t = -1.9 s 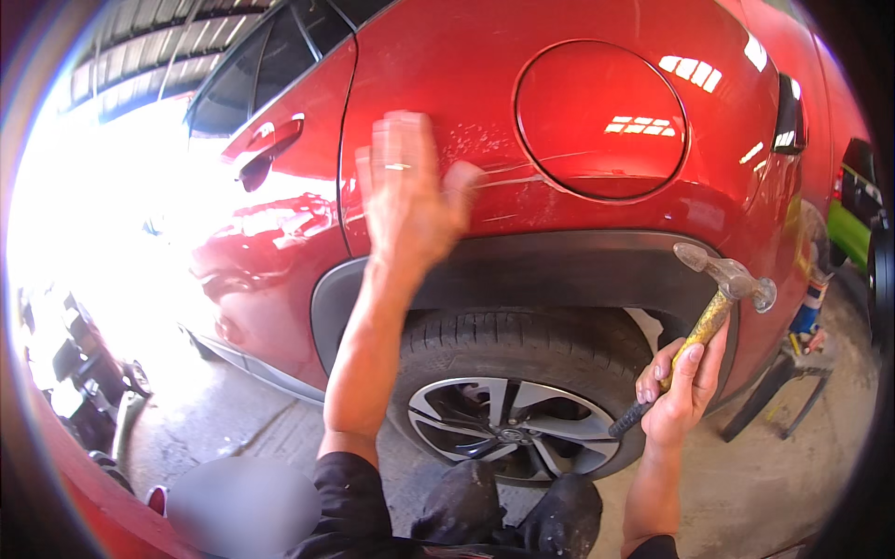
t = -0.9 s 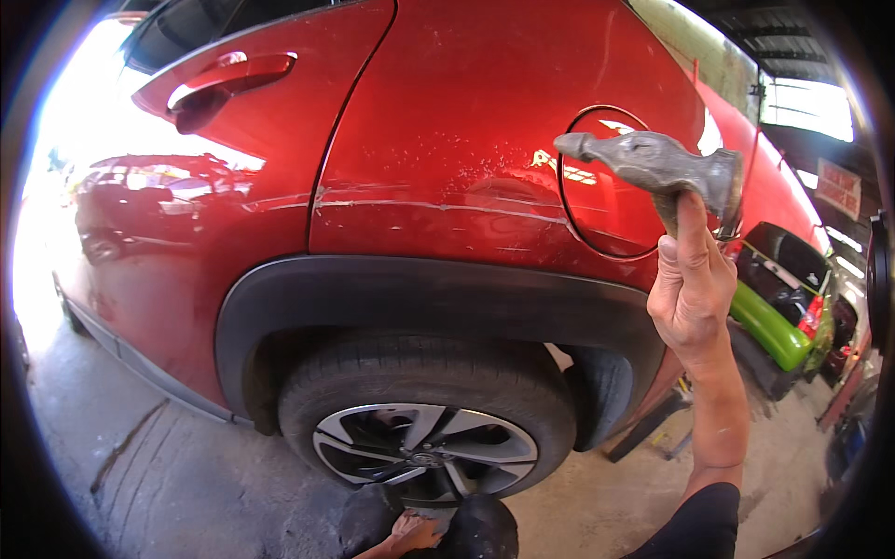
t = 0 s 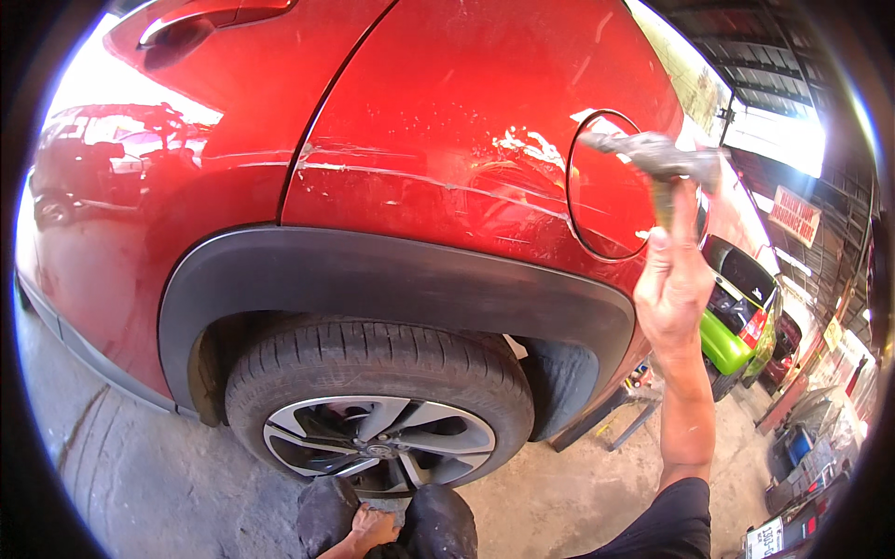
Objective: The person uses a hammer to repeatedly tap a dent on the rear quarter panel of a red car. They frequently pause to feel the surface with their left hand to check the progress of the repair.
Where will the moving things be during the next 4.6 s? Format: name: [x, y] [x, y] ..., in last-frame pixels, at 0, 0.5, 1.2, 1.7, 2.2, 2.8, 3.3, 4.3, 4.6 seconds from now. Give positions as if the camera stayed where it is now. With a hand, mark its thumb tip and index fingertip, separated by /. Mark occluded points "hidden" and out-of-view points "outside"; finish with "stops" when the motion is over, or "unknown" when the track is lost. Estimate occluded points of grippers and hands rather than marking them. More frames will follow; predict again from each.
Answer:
metal body hammer with yellow handle: [664, 179] [622, 193] [685, 153] [605, 169] [711, 168] [721, 145] [644, 117] [605, 239] [571, 252]
right hand: [658, 236]/[676, 187] [645, 234]/[659, 186] [664, 215]/[692, 164] [644, 215]/[654, 163] [657, 215]/[685, 161] [666, 196]/[699, 140] [650, 187]/[657, 123] [599, 271]/[593, 240] [577, 279]/[575, 248]

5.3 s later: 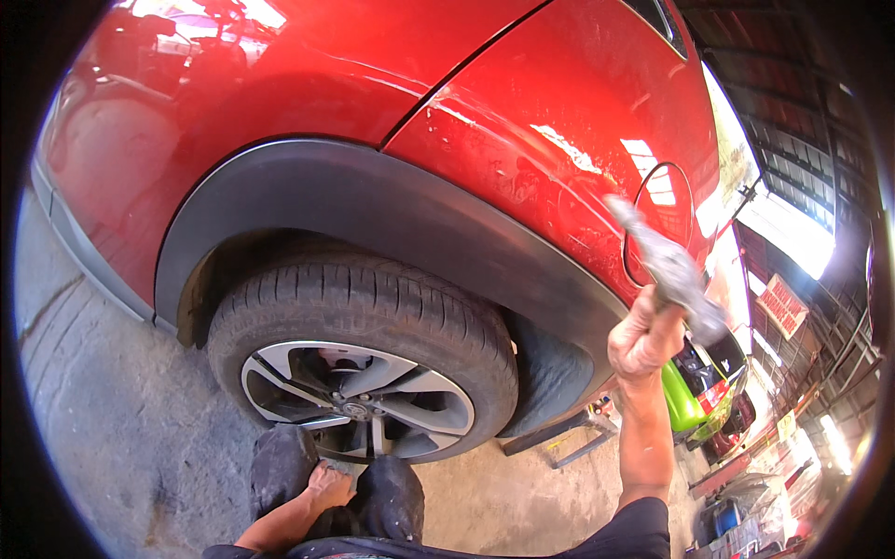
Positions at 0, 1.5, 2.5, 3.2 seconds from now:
metal body hammer with yellow handle: [670, 284] [648, 261] [615, 294] [661, 323]
right hand: [640, 299]/[649, 283] [634, 287]/[645, 265] [611, 322]/[639, 301] [634, 341]/[669, 329]

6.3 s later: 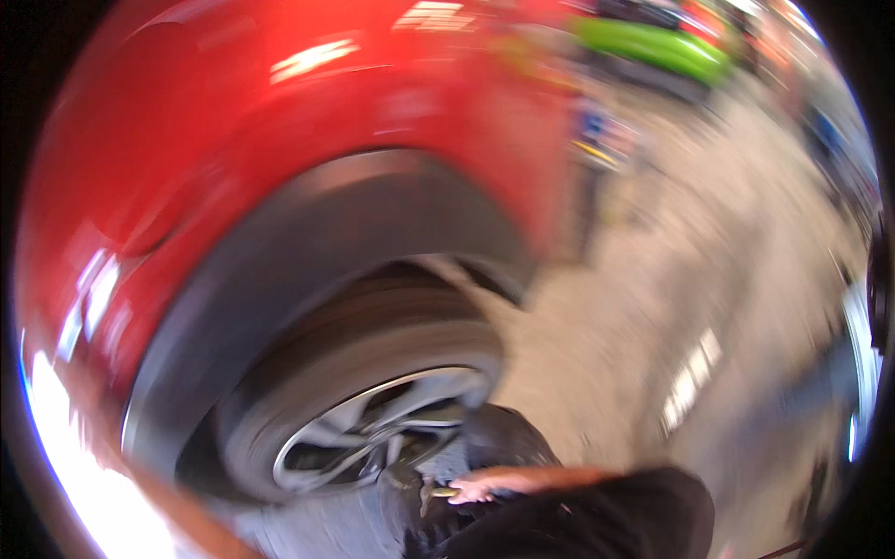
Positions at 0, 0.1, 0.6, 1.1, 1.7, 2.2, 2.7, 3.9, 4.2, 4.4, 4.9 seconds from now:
metal body hammer with yellow handle: [438, 492] [450, 487] [447, 492] [448, 495] [448, 492] [448, 493] [449, 494] [434, 499] [333, 481] [267, 382] [86, 273]
right hand: [447, 505]/[458, 502] [455, 502]/[464, 497] [457, 501]/[466, 498] [456, 503]/[466, 502] [457, 500]/[465, 499] [456, 501]/[464, 501] [456, 500]/[468, 501] [446, 504]/[448, 500] [371, 500]/[350, 475] [309, 438]/[263, 382] [139, 269]/[52, 307]

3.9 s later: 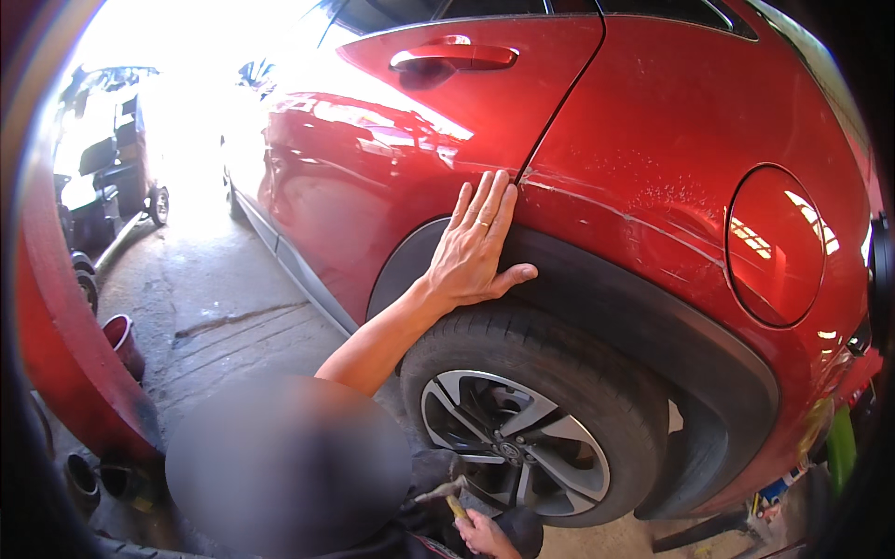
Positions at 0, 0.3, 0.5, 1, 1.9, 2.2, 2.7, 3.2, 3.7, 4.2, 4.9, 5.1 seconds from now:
metal body hammer with yellow handle: [454, 503] [500, 435] [689, 391] [686, 217] [718, 235] [691, 241] [682, 248] [672, 224] [675, 237] [715, 271] [670, 241] [688, 253]
left hand: [535, 273]/[505, 186] [540, 288]/[517, 206] [603, 293]/[586, 201] [607, 338]/[597, 259] [480, 535]/[480, 522] stops
right hand: [458, 515]/[458, 514] [506, 472]/[515, 446] [648, 427]/[676, 386] [717, 282]/[694, 208] [710, 285]/[688, 237] [698, 283]/[670, 247] [685, 279]/[657, 245] [684, 264]/[649, 232] [690, 278]/[658, 225] [706, 286]/[677, 258] [689, 280]/[651, 238] [686, 276]/[657, 239]

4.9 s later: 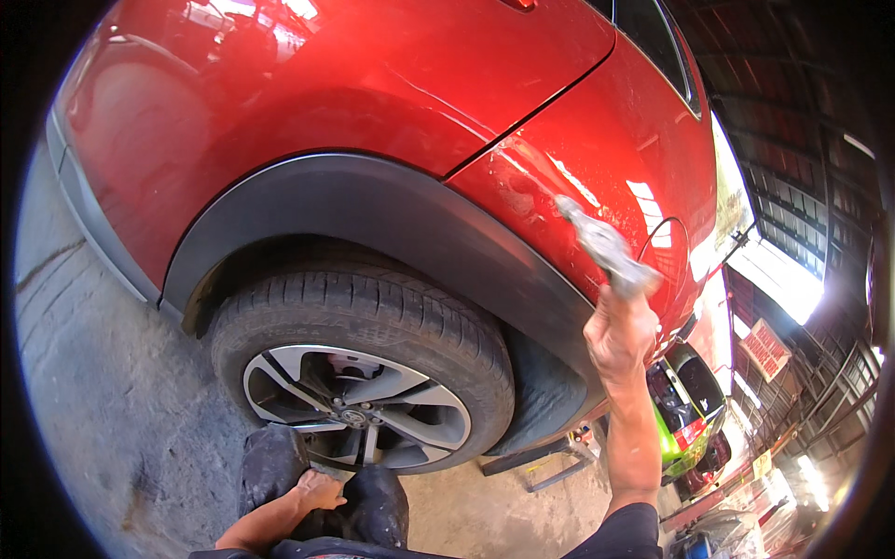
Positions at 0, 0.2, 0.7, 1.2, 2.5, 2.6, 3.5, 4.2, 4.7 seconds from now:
metal body hammer with yellow handle: [614, 263] [642, 287] [627, 201] [573, 138] [655, 148] [584, 160] [648, 180] [561, 148] [666, 166]
right hand: [610, 292]/[612, 262] [618, 295]/[633, 274] [612, 259]/[642, 210] [599, 211]/[602, 148] [605, 209]/[642, 150] [588, 220]/[598, 160] [599, 216]/[630, 163] [586, 224]/[591, 158] [621, 213]/[666, 177]

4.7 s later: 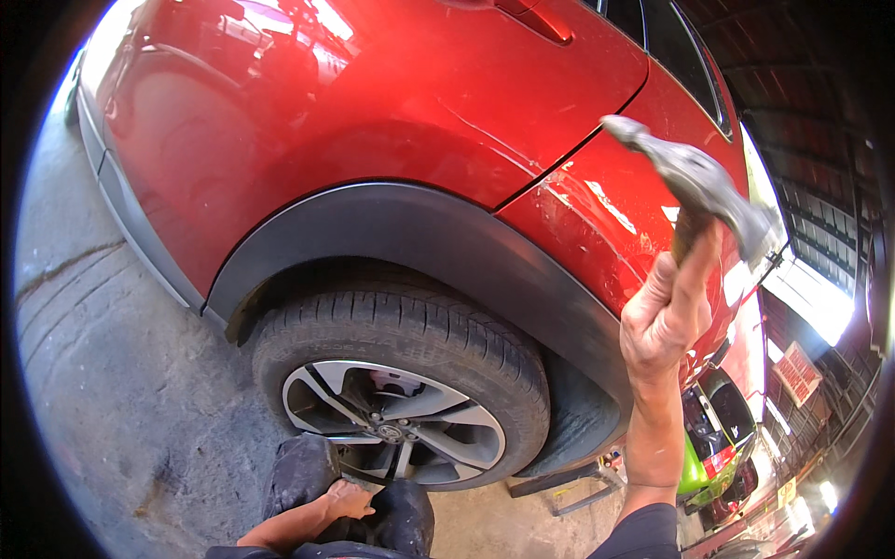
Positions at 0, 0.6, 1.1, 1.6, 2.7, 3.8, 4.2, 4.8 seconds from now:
metal body hammer with yellow handle: [696, 203] [490, 420] [382, 504] [389, 476] [623, 200] [675, 232] [598, 199] [665, 211]
left hand: [374, 514]/[364, 501] [426, 278]/[442, 244] [504, 216]/[514, 148] [524, 219]/[524, 142] [372, 512]/[361, 497] stops
right hand: [656, 246]/[696, 214] [469, 450]/[472, 420] [391, 524]/[390, 523] [403, 502]/[399, 488] [623, 263]/[636, 202] [640, 259]/[670, 215] [613, 264]/[604, 208] [638, 247]/[667, 199]

